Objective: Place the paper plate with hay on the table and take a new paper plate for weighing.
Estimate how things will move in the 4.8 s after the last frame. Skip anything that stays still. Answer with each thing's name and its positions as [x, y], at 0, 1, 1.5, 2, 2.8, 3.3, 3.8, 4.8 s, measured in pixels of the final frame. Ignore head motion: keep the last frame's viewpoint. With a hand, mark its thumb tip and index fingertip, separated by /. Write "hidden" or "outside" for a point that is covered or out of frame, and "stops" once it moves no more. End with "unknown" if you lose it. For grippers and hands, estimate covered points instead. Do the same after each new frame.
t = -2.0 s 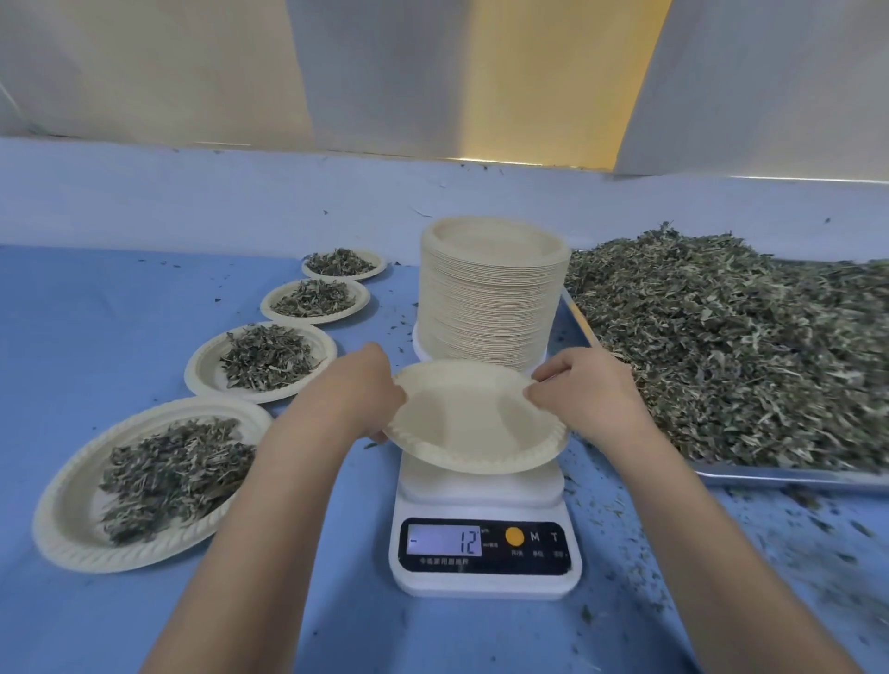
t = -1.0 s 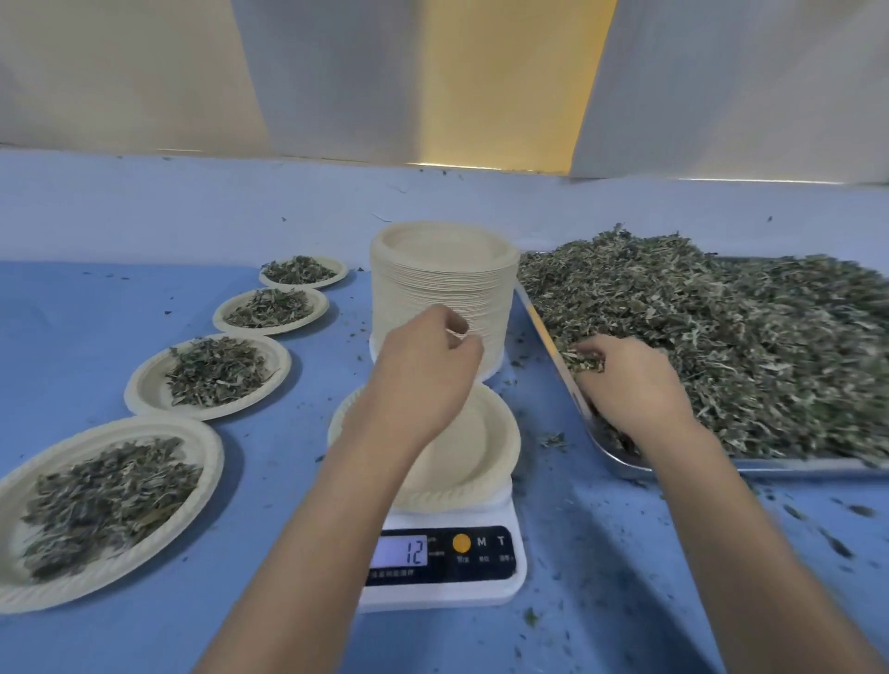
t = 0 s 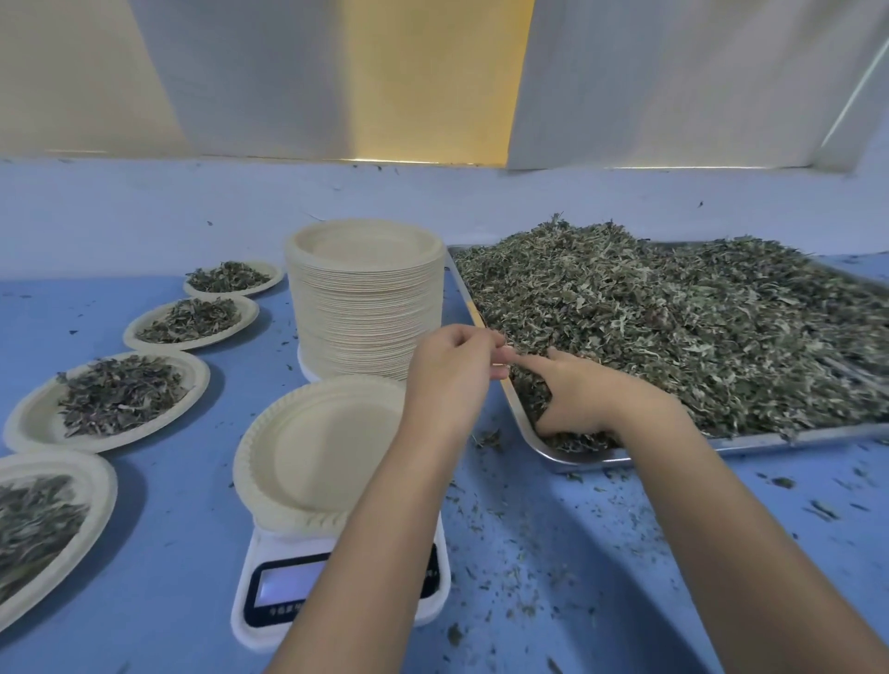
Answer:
handful of dried hay: hidden [552, 355] [530, 323] [361, 367] [339, 432] stops
left hand: [485, 335]/[512, 336] [503, 317]/[513, 337] [435, 301]/[471, 317] [231, 297]/[279, 314] [203, 298]/[252, 295] [226, 302]/[279, 301] [238, 299]/[295, 299] [256, 307]/[290, 297]
right hand: [542, 420]/[508, 349] [563, 347]/[565, 317] [536, 316]/[529, 290] [371, 368]/[332, 338] [351, 398]/[302, 364] [332, 392]/[318, 369] [336, 362]/[333, 365] [404, 353]/[383, 349]

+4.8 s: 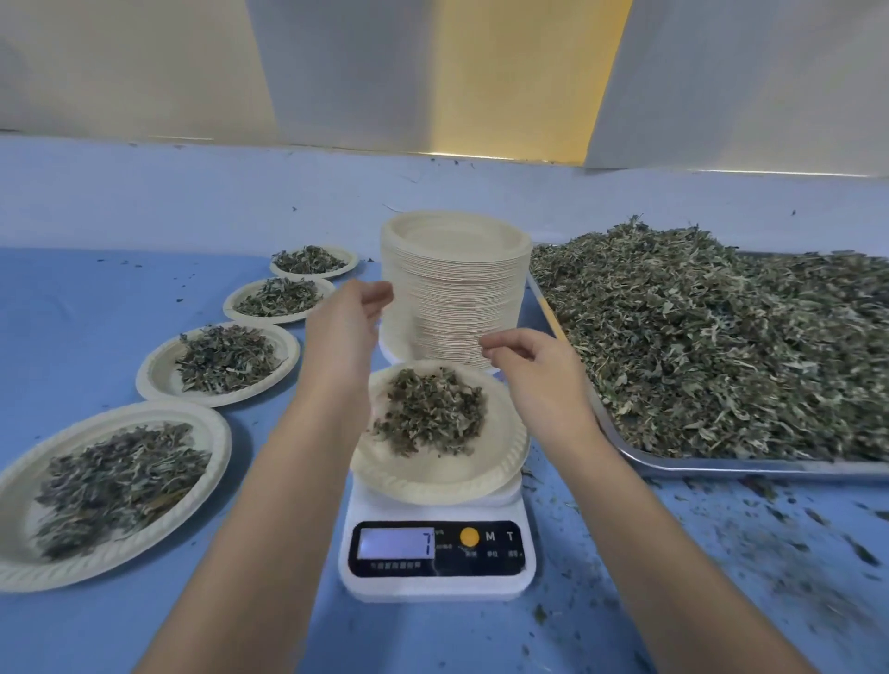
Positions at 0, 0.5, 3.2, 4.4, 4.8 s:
beige paper plate: [438, 431] [434, 431] [215, 260] [226, 257] [226, 257]
handful of dried hay: [432, 410] [430, 410] [212, 256] [222, 254] [222, 254]
left hand: [368, 288]/[397, 280] [343, 361]/[359, 351] [192, 258]/[191, 262] [319, 191]/[335, 186] [340, 228]/[356, 219]
right hand: [493, 342]/[476, 336] [511, 369]/[488, 352] [288, 243]/[281, 235] [327, 177]/[315, 171] [427, 246]/[420, 254]

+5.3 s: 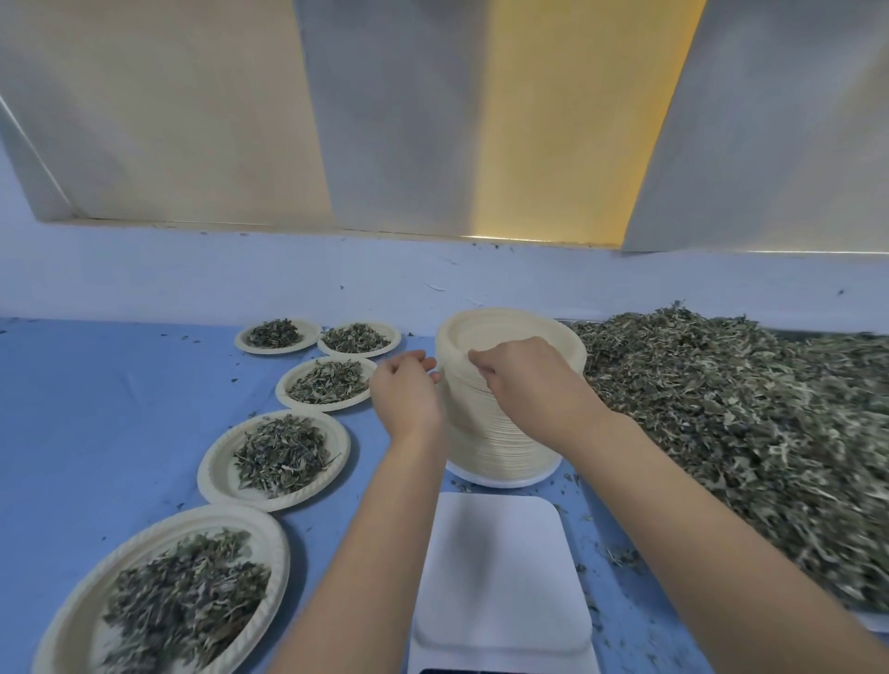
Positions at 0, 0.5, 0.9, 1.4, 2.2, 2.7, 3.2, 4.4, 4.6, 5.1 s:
beige paper plate: [511, 342] [491, 310] [524, 401] [498, 539] [501, 569] stops
left hand: [410, 364]/[421, 353] [426, 324]/[439, 338] [439, 404]/[439, 357] [410, 478]/[413, 492] [443, 453]/[453, 453] [606, 446]/[641, 452] [619, 450]/[658, 459] [650, 435]/[642, 439] [655, 428]/[644, 441] [653, 420]/[659, 429]
right hand: [498, 362]/[480, 367] [492, 367]/[463, 344] [604, 365]/[609, 325] [558, 491]/[556, 487] [625, 461]/[612, 440] [643, 478]/[622, 449] [675, 455]/[642, 439] [703, 448]/[687, 426] [708, 440]/[696, 416] [705, 441]/[691, 414]

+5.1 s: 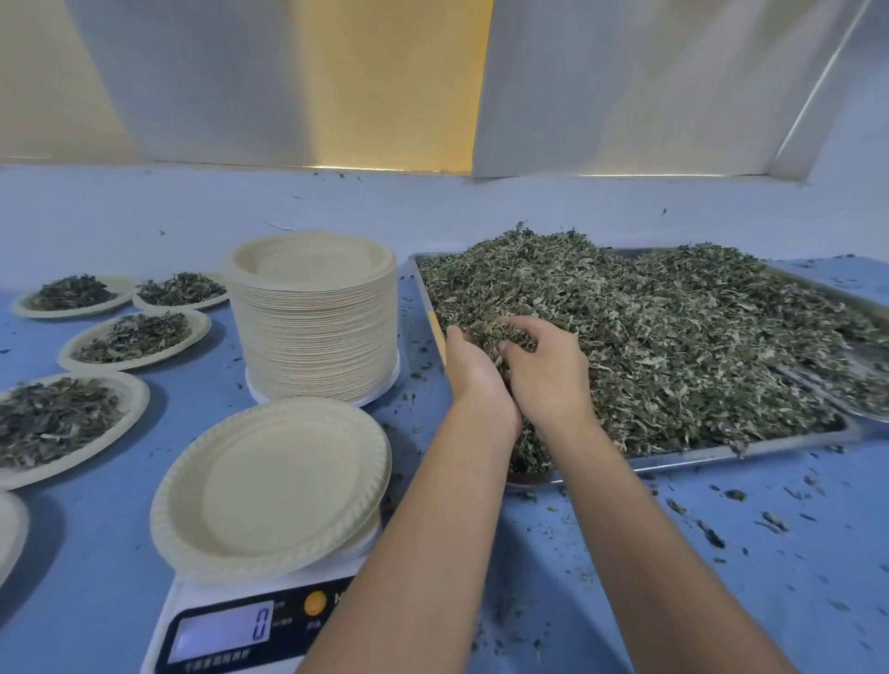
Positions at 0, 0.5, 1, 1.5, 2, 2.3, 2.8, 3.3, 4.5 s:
handful of dried hay: [495, 342] [400, 313] [261, 392] [268, 465] [270, 476] stops
pinch of dried hay: hidden hidden hidden hidden hidden hidden hidden [289, 425] [224, 394]
left hand: [457, 321]/[476, 334] [369, 297]/[404, 280] [232, 370]/[257, 349] [159, 342]/[202, 327] [154, 341]/[208, 325] [173, 348]/[217, 336] [166, 346]/[218, 331] [182, 345]/[232, 335] [216, 360]/[217, 353]
right hand: [507, 335]/[496, 312] [406, 300]/[386, 263] [270, 375]/[240, 350] [246, 469]/[217, 429] [300, 396]/[263, 367] [276, 403]/[256, 370] [223, 446]/[253, 398] [291, 417]/[273, 417] [327, 352]/[296, 339]

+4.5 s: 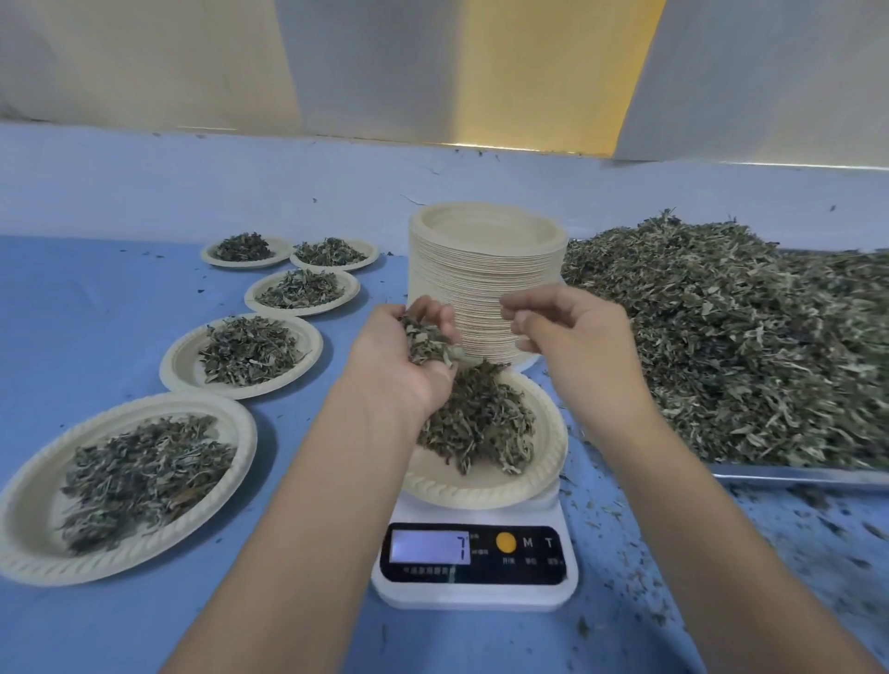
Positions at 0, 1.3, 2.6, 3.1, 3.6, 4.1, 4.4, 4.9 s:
beige paper plate: [475, 434] [475, 434] [475, 434] [475, 434] [475, 434] [467, 431] [456, 409] [277, 290]
handful of dried hay: [472, 418] [472, 418] [472, 418] [472, 418] [472, 418] [462, 426] [449, 404] [275, 290]
pinch of dried hay: [428, 341] [400, 342] [669, 335] hidden hidden hidden hidden hidden
left hand: [418, 310]/[434, 302] [393, 316]/[408, 299] [662, 259]/[684, 318] [667, 267]/[678, 330] [458, 274]/[491, 265] [385, 355]/[405, 341] [384, 359]/[389, 327] [213, 275]/[202, 247]
right hand: [521, 313]/[500, 297] [442, 380]/[440, 370] [699, 317]/[693, 296] [678, 338]/[668, 307] [562, 337]/[538, 325] [538, 361]/[511, 341] [534, 346]/[510, 321] [350, 298]/[349, 303]

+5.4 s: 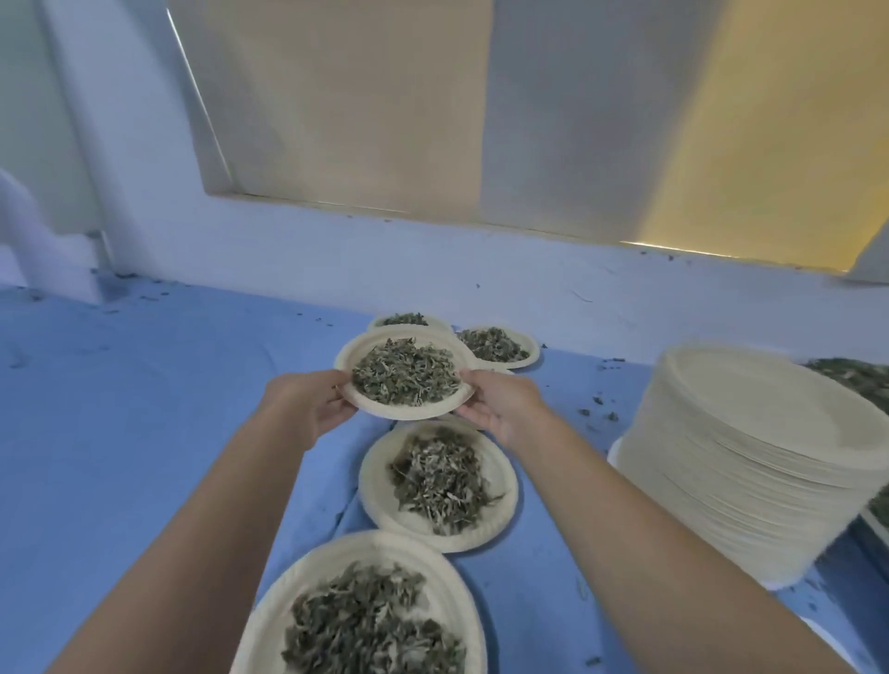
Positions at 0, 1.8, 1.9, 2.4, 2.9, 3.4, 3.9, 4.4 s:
beige paper plate: [406, 371] [376, 376] stops
beige paper plate: [775, 403] [775, 403] [775, 403] [775, 403] [778, 401] [777, 352] [805, 561] [753, 672]
handful of dried hay: [404, 371] [379, 375] stops
left hand: [351, 377]/[350, 384] [391, 383]/[383, 381] [452, 378]/[451, 368] [682, 394]/[702, 388] [664, 429]/[690, 414] [685, 361]/[702, 383] [696, 525]/[705, 516] [634, 577]/[602, 622]
right hand: [455, 379]/[455, 379] [520, 360]/[504, 345] [541, 353]/[530, 341] [776, 423]/[759, 433] [793, 433]/[765, 430] [811, 456]/[751, 422] outside [876, 649]/outside

